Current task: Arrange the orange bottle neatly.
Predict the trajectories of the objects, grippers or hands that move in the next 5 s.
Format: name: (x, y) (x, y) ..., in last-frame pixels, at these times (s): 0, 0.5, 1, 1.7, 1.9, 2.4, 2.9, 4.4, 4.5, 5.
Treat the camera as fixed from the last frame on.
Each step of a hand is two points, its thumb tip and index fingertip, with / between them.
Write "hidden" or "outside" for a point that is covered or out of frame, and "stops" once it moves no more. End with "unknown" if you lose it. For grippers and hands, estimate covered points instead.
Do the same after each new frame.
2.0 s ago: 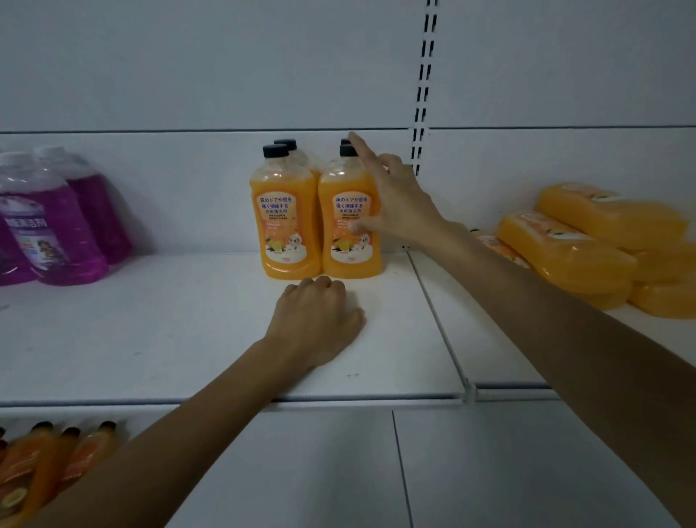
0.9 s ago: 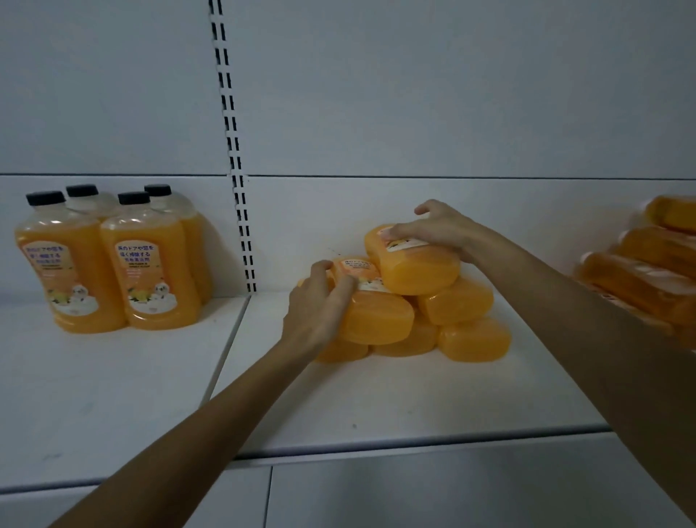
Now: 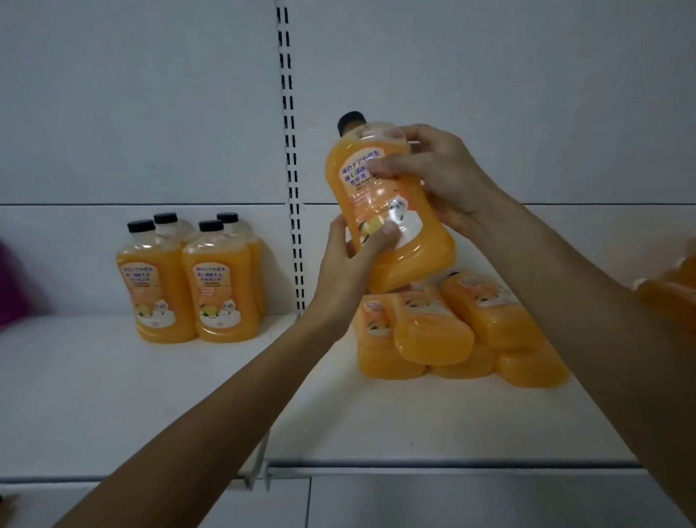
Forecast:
orange bottle with black cap: (388, 207) (287, 308) (287, 280) (304, 265) stops
orange bottle with black cap: (430, 324) (430, 324) (430, 324) (430, 324) (430, 324) (426, 322) (409, 298) (280, 285) stops
left hand: (397, 220)/(367, 205) (302, 321)/(276, 278) (272, 362)/(274, 346) (289, 356)/(289, 322) (342, 323)/(336, 296) (417, 299)/(409, 300) (410, 295)/(392, 270) (270, 364)/(261, 351) (271, 364)/(262, 350) (278, 360)/(280, 337)
right hand: (364, 169)/(377, 142) (280, 296)/(278, 221) (291, 271)/(276, 212) (300, 264)/(300, 200) (347, 256)/(353, 217) (387, 281)/(390, 278) (377, 248)/(386, 230) (256, 292)/(271, 218) (258, 290)/(274, 218) (272, 248)/(288, 207)

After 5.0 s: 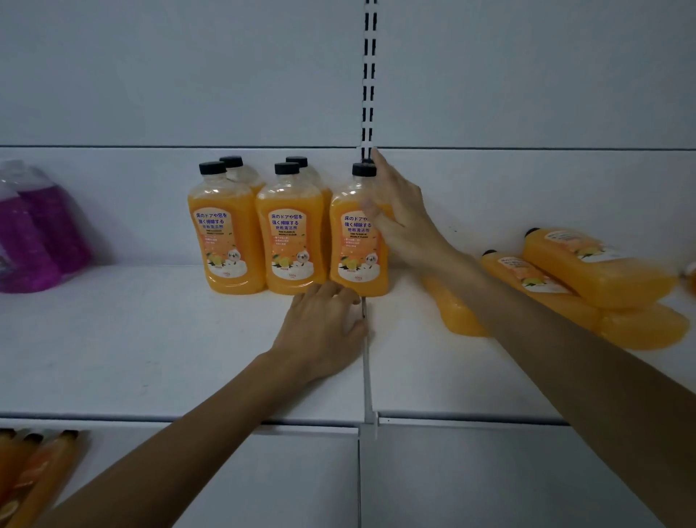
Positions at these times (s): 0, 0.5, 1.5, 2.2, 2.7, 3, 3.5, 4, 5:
orange bottle with black cap: (598, 267) (598, 267) (598, 267) (598, 267) (598, 267) (598, 267) (589, 267) (575, 221) (445, 248)
orange bottle with black cap: (457, 306) (467, 296) (480, 261) (432, 228) (442, 214) stops
left hand: (366, 312)/(362, 290) (471, 285)/(435, 318) (480, 314)/(463, 245) (434, 315)/(413, 306) (433, 317)/(416, 312) (554, 263)/(524, 262) (628, 247)/(565, 288) (604, 220)/(555, 179) (439, 312)/(409, 302)
right hand: (360, 193)/(374, 147) (430, 254)/(442, 252) (476, 266)/(488, 167) (435, 231)/(440, 162) (432, 230)/(444, 154) (531, 206)/(545, 160) (553, 233)/(554, 232) (561, 183)/(577, 136) (436, 249)/(450, 166)

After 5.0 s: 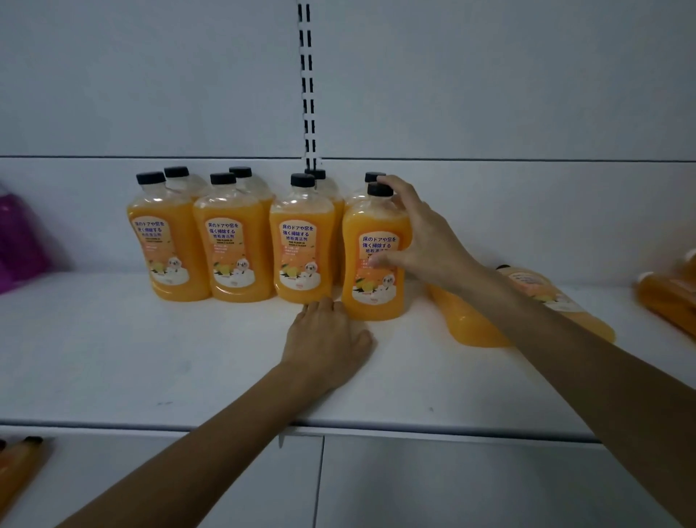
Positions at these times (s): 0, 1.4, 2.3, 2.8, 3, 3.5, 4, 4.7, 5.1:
orange bottle with black cap: (470, 317) (478, 305) (500, 274) (460, 245) (451, 239) (472, 216) stops
orange bottle with black cap: (555, 305) (555, 305) (555, 305) (555, 305) (555, 305) (555, 305) (584, 313) (474, 276) (440, 261)
left hand: (370, 321)/(346, 310) (512, 297)/(452, 274) (479, 338)/(438, 246) (446, 334)/(420, 320) (446, 330)/(423, 316) (447, 327)/(436, 310) (608, 300)/(532, 299) (476, 325)/(435, 236) (440, 331)/(413, 323)
right hand: (365, 258)/(378, 177) (449, 267)/(455, 266) (461, 281)/(488, 189) (427, 248)/(447, 177) (422, 242)/(440, 174) (472, 232)/(488, 186) (512, 267)/(513, 274) (455, 274)/(469, 179) (428, 260)/(448, 178)

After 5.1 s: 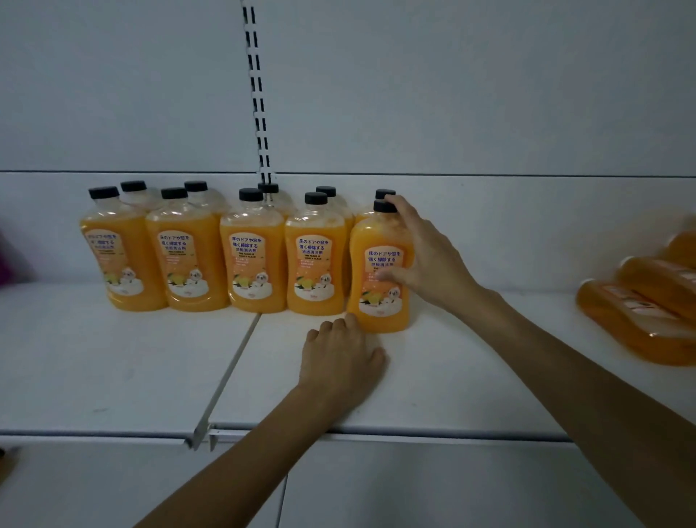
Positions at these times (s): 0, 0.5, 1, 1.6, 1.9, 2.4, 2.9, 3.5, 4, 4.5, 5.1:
clear orange bottle with white cap: outside outside outside outside outside outside outside outside (641, 226) (681, 223) outside
clear orange bottle with white cap: outside outside outside outside outside outside outside outside (597, 268) stops
clear orange bottle with white cap: (689, 297) (689, 297) (689, 297) (689, 297) (689, 297) (689, 297) (689, 297) (677, 301) (577, 307) stops
clear orange bottle with white cap: hidden hidden outside outside outside outside outside outside (670, 313) (664, 311) (664, 311)
clear orange bottle with white cap: (636, 321) (636, 321) (636, 321) (636, 321) (636, 321) (636, 321) (636, 321) (634, 342) (531, 341) (517, 341) (517, 341)
clear orange bottle with white cap: hidden hidden hidden outside outside outside outside outside (613, 345) (595, 346) (595, 346)
clear orange bottle with white cap: hidden hidden outside outside outside outside outside outside (682, 348) (671, 346) (671, 346)
left hand: (379, 338)/(357, 330) (378, 340)/(361, 334) (576, 314)/(554, 270) outside outside outside/(689, 250) outside/(659, 256) (687, 268)/(640, 249) (590, 261)/(549, 252) (686, 186)/(630, 222) outside
right hand: (369, 270)/(386, 194) (363, 262)/(385, 187) (563, 232)/(600, 157) outside outside outside outside outside outside/(679, 284) (687, 178)/(652, 198) outside

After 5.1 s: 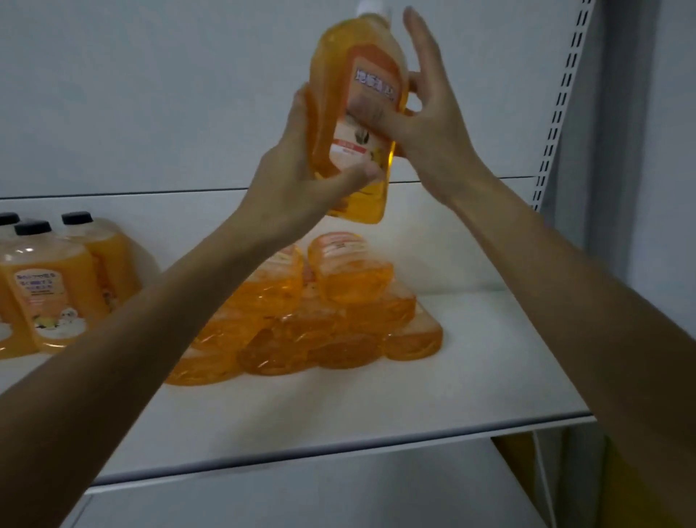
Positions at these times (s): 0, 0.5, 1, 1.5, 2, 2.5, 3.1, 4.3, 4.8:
clear orange bottle with white cap: (359, 114) (552, 256) (544, 257) (528, 254) (552, 238) stops
clear orange bottle with white cap: (350, 268) (350, 268) (350, 268) (350, 268) (350, 268) (377, 235) (563, 274) (544, 265) (544, 265)
clear orange bottle with white cap: (381, 306) (381, 306) (381, 306) (381, 306) (381, 306) (381, 306) (381, 306) (381, 306) (395, 289)
left hand: (380, 151)/(337, 80) (553, 280)/(511, 233) (528, 329)/(501, 311) (532, 328)/(513, 307) (384, 245)/(341, 225) (428, 287)/(360, 217) (593, 327)/(530, 247) (519, 287)/(496, 270) (417, 308)/(378, 258)
right hand: (352, 100)/(405, 31) (521, 257)/(527, 182) (520, 264)/(534, 207) (507, 260)/(524, 203) (378, 218)/(383, 201) (353, 199)/(368, 183) (546, 262)/(540, 194) (517, 232)/(534, 170) (360, 253)/(363, 271)

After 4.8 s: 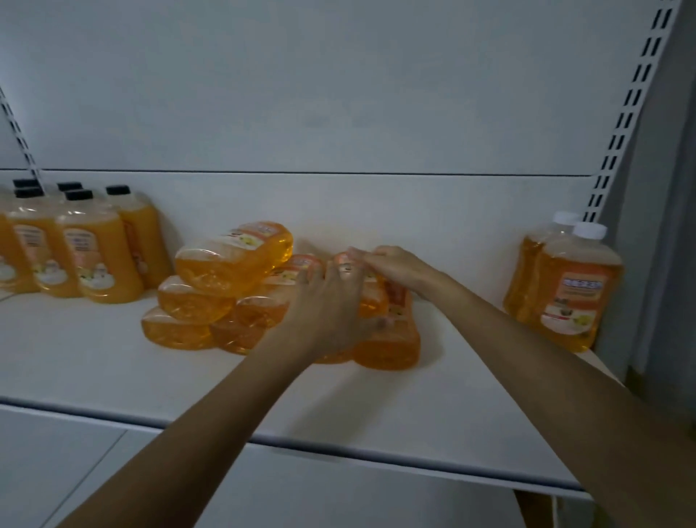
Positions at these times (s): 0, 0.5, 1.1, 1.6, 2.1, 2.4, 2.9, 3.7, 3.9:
clear orange bottle with white cap: (361, 288) (412, 242) (504, 307) (497, 278) (487, 257) stops
clear orange bottle with white cap: (389, 334) (389, 334) (389, 334) (389, 334) (389, 334) (389, 334) (395, 320) (523, 313) (513, 302)
left hand: (390, 314)/(362, 254) (449, 314)/(371, 210) (518, 369)/(460, 269) (486, 360)/(468, 330) (491, 358)/(487, 334) (427, 348)/(419, 320) (414, 347)/(390, 315) (523, 374)/(482, 279) (490, 363)/(466, 315)
right hand: (346, 247)/(358, 266) (392, 212)/(422, 155) (484, 298)/(482, 219) (484, 271)/(480, 205) (485, 257)/(474, 198) (406, 263)/(425, 234) (371, 291)/(390, 289) (488, 311)/(510, 221) (483, 300)/(508, 216)

